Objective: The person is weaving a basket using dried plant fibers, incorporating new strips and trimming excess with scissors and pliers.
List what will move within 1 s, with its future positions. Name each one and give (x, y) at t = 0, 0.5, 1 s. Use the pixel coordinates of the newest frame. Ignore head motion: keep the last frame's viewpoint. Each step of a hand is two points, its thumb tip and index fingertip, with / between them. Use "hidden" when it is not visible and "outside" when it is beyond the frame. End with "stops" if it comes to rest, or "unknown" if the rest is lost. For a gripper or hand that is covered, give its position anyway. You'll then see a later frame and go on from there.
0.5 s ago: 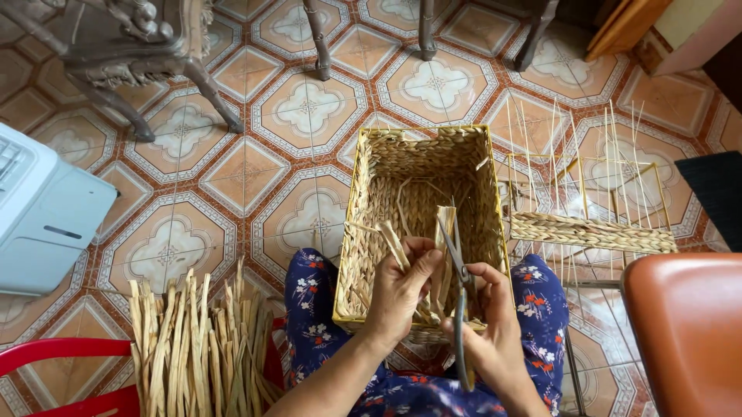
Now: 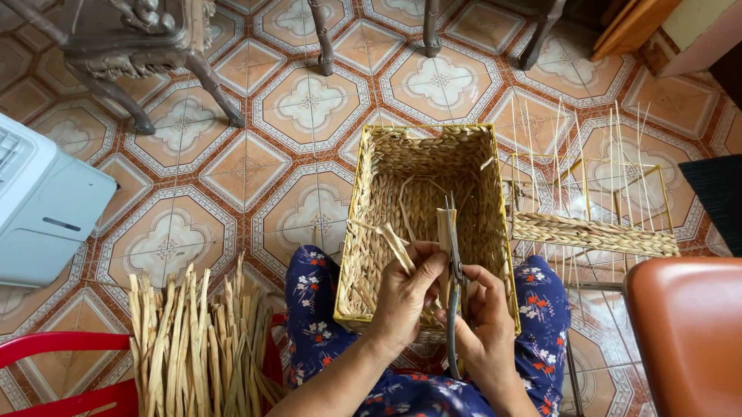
dark metal scissors: (453, 281) (511, 276) (569, 277)
dried plant fiber strip: (443, 253) (437, 255) (432, 277)
left hand: (439, 257)/(446, 257) (429, 263)/(437, 266) (425, 277)/(428, 280)
right hand: (439, 310)/(467, 268) (506, 309)/(503, 261) (582, 336)/(540, 253)

